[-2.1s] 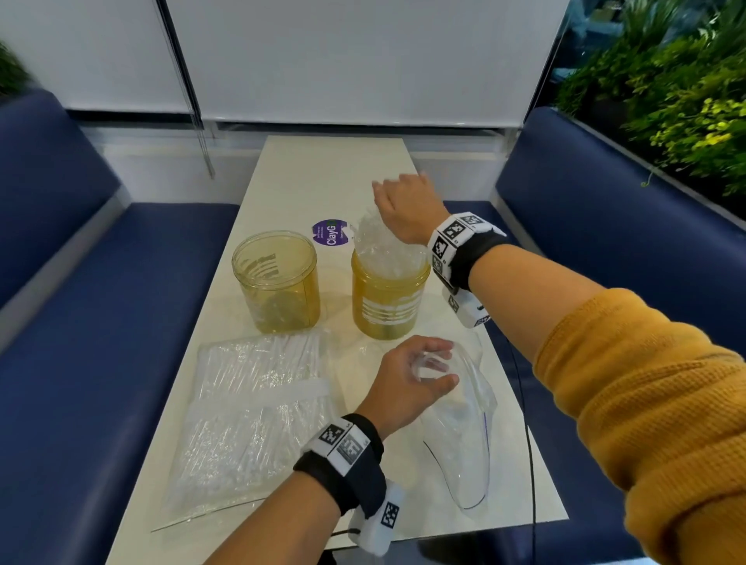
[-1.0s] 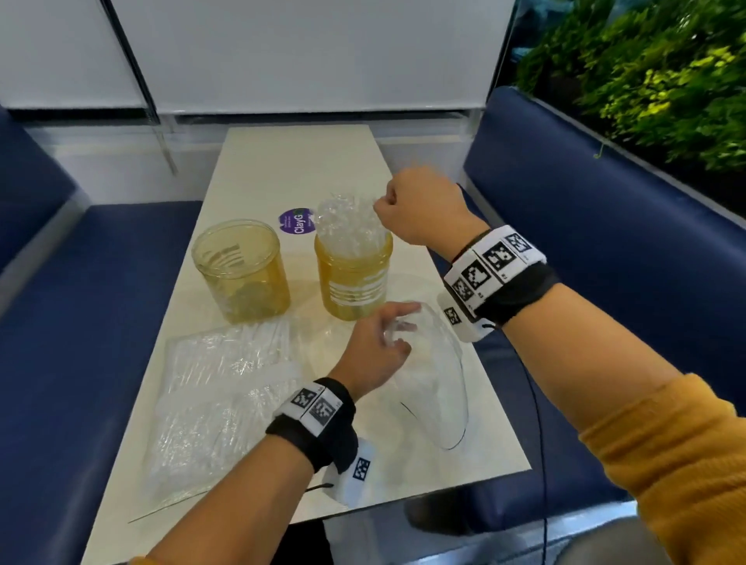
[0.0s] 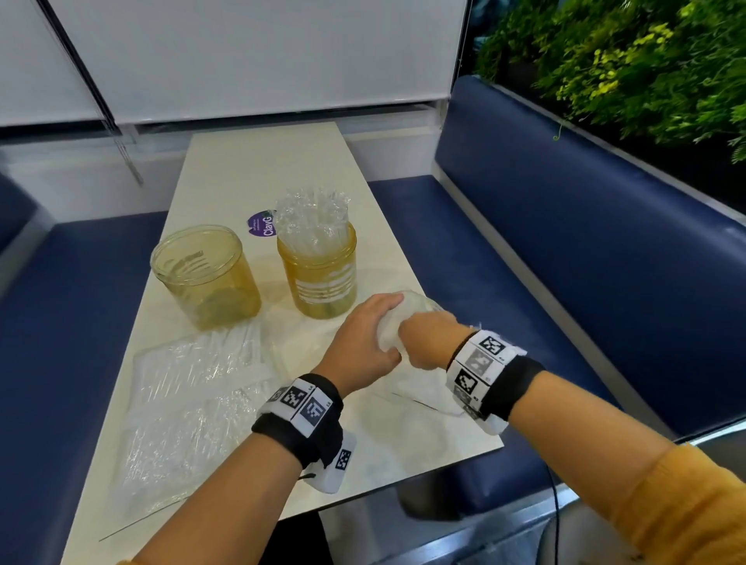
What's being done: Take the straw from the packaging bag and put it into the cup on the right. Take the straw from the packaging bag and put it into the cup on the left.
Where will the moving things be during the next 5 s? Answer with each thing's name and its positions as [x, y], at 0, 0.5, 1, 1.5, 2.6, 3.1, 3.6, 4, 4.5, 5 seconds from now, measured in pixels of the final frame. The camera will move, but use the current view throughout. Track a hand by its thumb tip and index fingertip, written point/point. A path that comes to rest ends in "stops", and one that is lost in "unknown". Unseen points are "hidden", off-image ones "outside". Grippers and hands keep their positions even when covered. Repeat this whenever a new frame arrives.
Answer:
clear zip bag: [414, 367] [419, 352] [392, 362] [375, 371] [374, 394] stops
bunch of wrapped straws: hidden [382, 275] [335, 270] [316, 228] [308, 149] [303, 171] hidden hidden hidden hidden
left hand: [399, 352]/[403, 297] [384, 296]/[381, 315] [360, 302]/[353, 278] [362, 305]/[352, 288] [325, 314]/[313, 319] [317, 91]/[300, 124] [332, 182]/[334, 193] [309, 204]/[310, 198] [303, 196]/[299, 176] [165, 379]/[160, 388]
right hand: [413, 346]/[412, 341] [369, 284]/[361, 204] [316, 282]/[332, 275] [285, 240]/[292, 253] [285, 162]/[288, 185] [274, 167]/[307, 202] [292, 220]/[311, 199] [318, 205]/[319, 187] [314, 200]/[316, 185] [188, 376]/[216, 361]

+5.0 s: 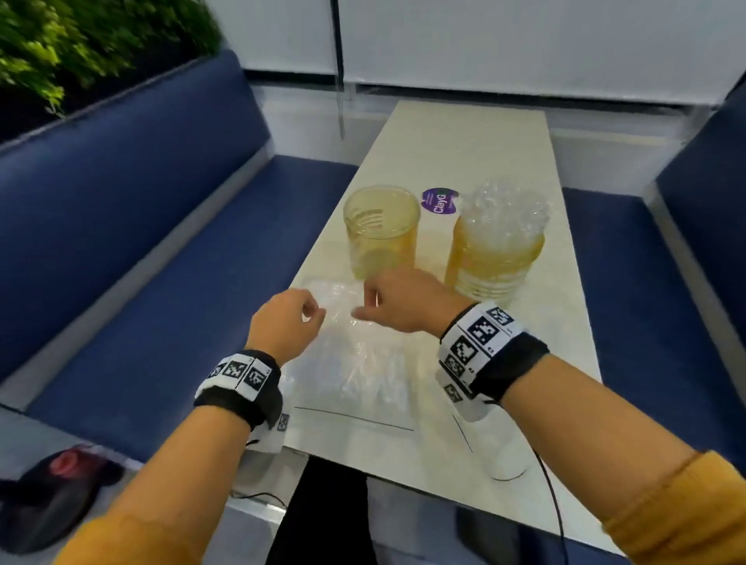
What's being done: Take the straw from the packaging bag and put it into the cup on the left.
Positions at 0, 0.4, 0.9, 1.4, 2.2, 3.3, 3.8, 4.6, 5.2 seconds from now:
clear zip bag of straws: [350, 355] [337, 334] [294, 350] [291, 318] [326, 328] [318, 319] [313, 317] [304, 318] [283, 287]
left hand: [324, 308]/[317, 314] [310, 382]/[307, 371] [312, 355]/[302, 341] [292, 273]/[296, 295] [320, 277]/[325, 291] [307, 270]/[319, 287] [301, 269]/[316, 284] [296, 249]/[316, 280] [209, 245]/[225, 251]
right hand: [347, 316]/[370, 313] [333, 403]/[340, 389] [312, 334]/[325, 336] [305, 278]/[315, 296] [320, 263]/[327, 285] [314, 256]/[316, 273] [305, 255]/[310, 279] [305, 256]/[307, 275] [376, 232]/[365, 240]

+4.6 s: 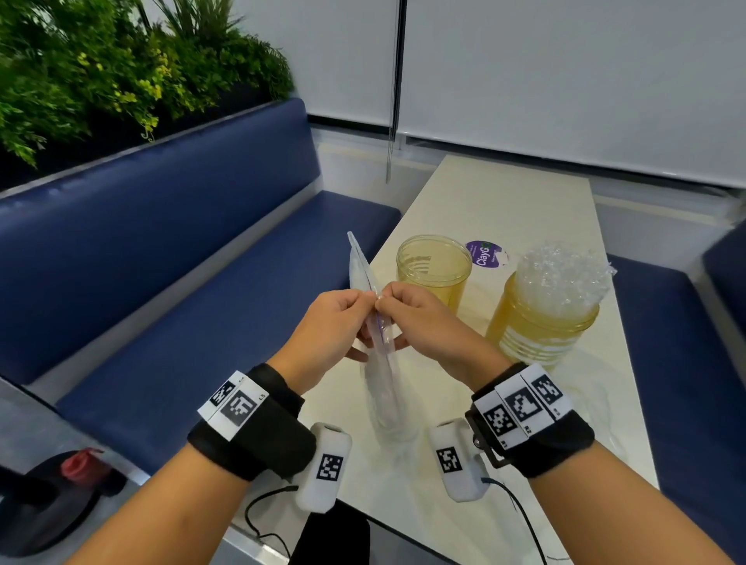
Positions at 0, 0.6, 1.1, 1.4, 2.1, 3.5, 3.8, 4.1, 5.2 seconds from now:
clear zip bag of straws: [382, 361] [366, 330] [387, 333] [380, 376] [404, 391] [381, 354] [374, 344] [375, 342] [399, 379]
bunch of wrapped straws: hidden hidden hidden hidden hidden [464, 105] [442, 201] [426, 249] [426, 249]
left hand: [369, 290]/[382, 322] [290, 277]/[305, 285] [351, 290]/[371, 266] [381, 320]/[416, 296] [411, 357]/[433, 311] [378, 317]/[394, 289] [346, 287]/[379, 275] [350, 276]/[382, 284] [384, 326]/[414, 287]
right hand: [377, 298]/[378, 317] [446, 284]/[434, 290] [419, 294]/[423, 308] [363, 362]/[405, 364] [430, 362]/[427, 352] [470, 88]/[463, 102] [438, 185]/[439, 187] [430, 226]/[456, 195] [416, 351]/[425, 339]

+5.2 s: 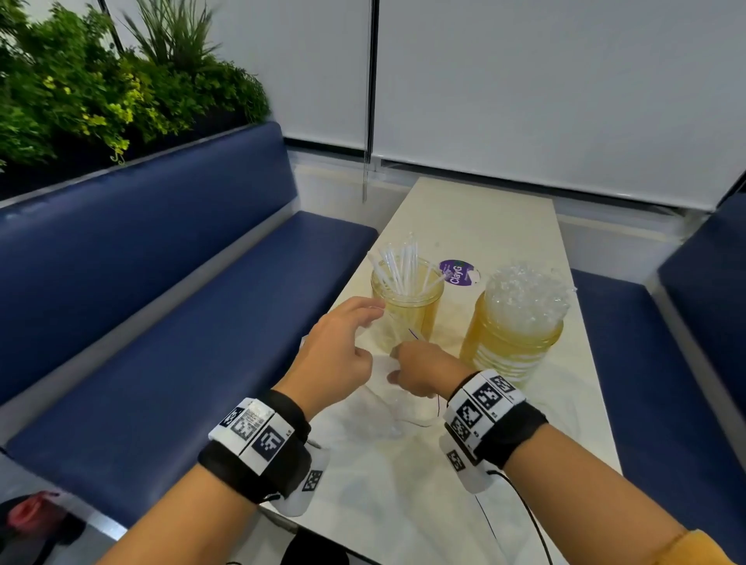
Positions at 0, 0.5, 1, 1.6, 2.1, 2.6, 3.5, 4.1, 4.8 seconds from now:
clear zip bag of straws: [373, 402] [364, 400] [362, 403] [346, 397] [343, 379] [345, 376] [362, 396] [370, 415] [351, 402]
bunch of wrapped straws: hidden [384, 332] [366, 280] [403, 201] [409, 243] [393, 269] hidden hidden hidden
left hand: [357, 349]/[386, 309] [403, 340]/[392, 321] [370, 310]/[379, 306] [378, 334]/[368, 310] [363, 316]/[358, 294] [358, 304]/[355, 287] [345, 333]/[381, 296] [383, 364]/[395, 324] [379, 318]/[378, 309]
right hand: [391, 372]/[399, 359] [389, 331]/[394, 318] [335, 288]/[343, 299] [417, 145]/[415, 163] [401, 223]/[401, 236] [388, 231]/[435, 194] [369, 363]/[380, 347] [394, 375]/[397, 365] [343, 300]/[367, 274]

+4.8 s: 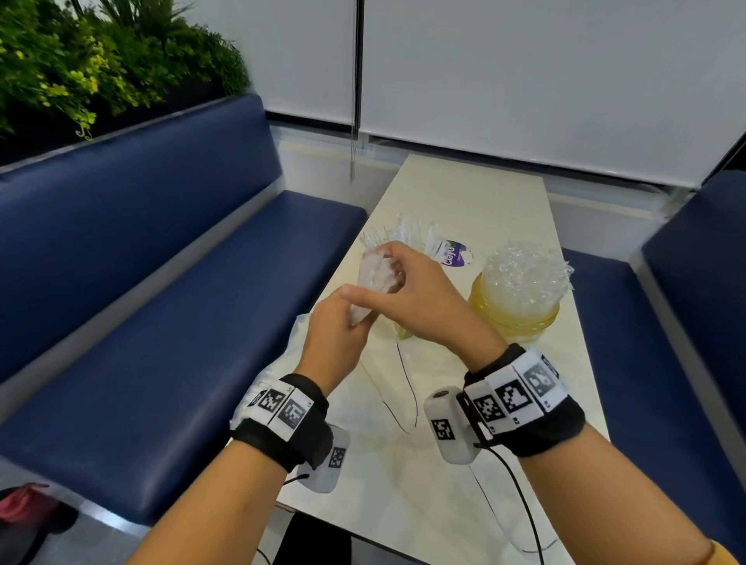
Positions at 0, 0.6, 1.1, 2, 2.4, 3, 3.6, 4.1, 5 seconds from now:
clear zip bag of straws: [350, 390] [349, 393] [342, 375] [344, 363] [359, 370] [358, 390] [345, 388] [359, 383] [350, 364]
bunch of wrapped straws: [373, 282] [383, 247] [425, 196] hidden hidden hidden hidden hidden hidden
bunch of wrapped straws: hidden hidden hidden hidden hidden hidden [374, 319] [379, 263] [416, 204]
left hand: [377, 304]/[375, 295] [396, 320]/[377, 307] [366, 309]/[359, 288] [340, 300]/[348, 278] [328, 311]/[357, 273] [343, 330]/[380, 294] [394, 328]/[381, 309] [377, 296]/[388, 293] [377, 299]/[371, 281]
right hand: [341, 288]/[365, 259] [364, 212]/[361, 243] [418, 147]/[414, 164] [383, 226]/[384, 230] [342, 321]/[352, 333] [376, 371]/[375, 352] [384, 309]/[380, 300] [344, 262]/[342, 288] [401, 171]/[398, 194]

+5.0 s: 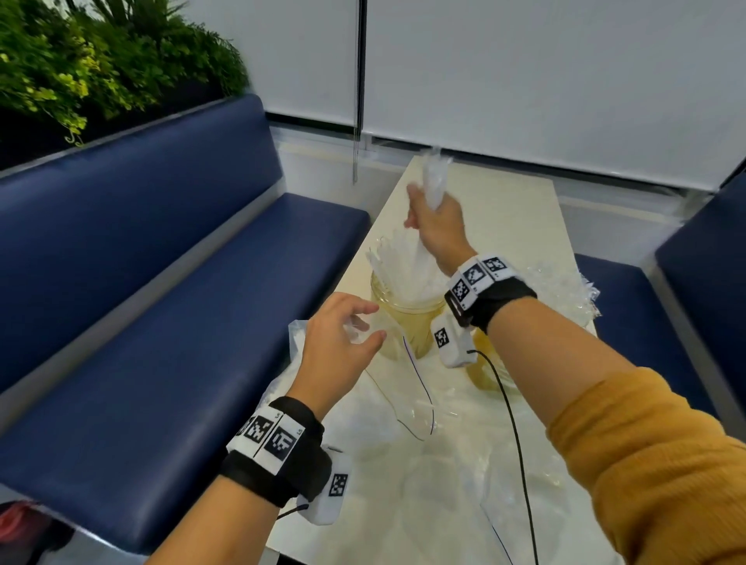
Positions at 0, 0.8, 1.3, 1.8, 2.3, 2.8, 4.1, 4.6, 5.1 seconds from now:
clear zip bag of straws: [356, 402] [362, 391] [366, 383] [372, 381] [371, 395] [367, 414] [370, 412] [370, 415] [367, 392]
bunch of wrapped straws: hidden hidden hidden hidden hidden hidden [374, 299] [397, 256] [448, 171]
left hand: [385, 328]/[378, 308] [379, 316]/[376, 300] [375, 312]/[373, 297] [375, 308]/[376, 294] [358, 336]/[388, 297] [356, 362]/[398, 319] [382, 310]/[393, 318] [410, 335]/[382, 320] [385, 322]/[370, 296]
right hand: [410, 186]/[407, 210] [403, 210]/[401, 208] [375, 248]/[383, 256] [419, 235]/[426, 251] [381, 339]/[401, 358] [381, 400]/[398, 392] [330, 310]/[346, 303] [379, 198]/[380, 232] [448, 98]/[445, 122]

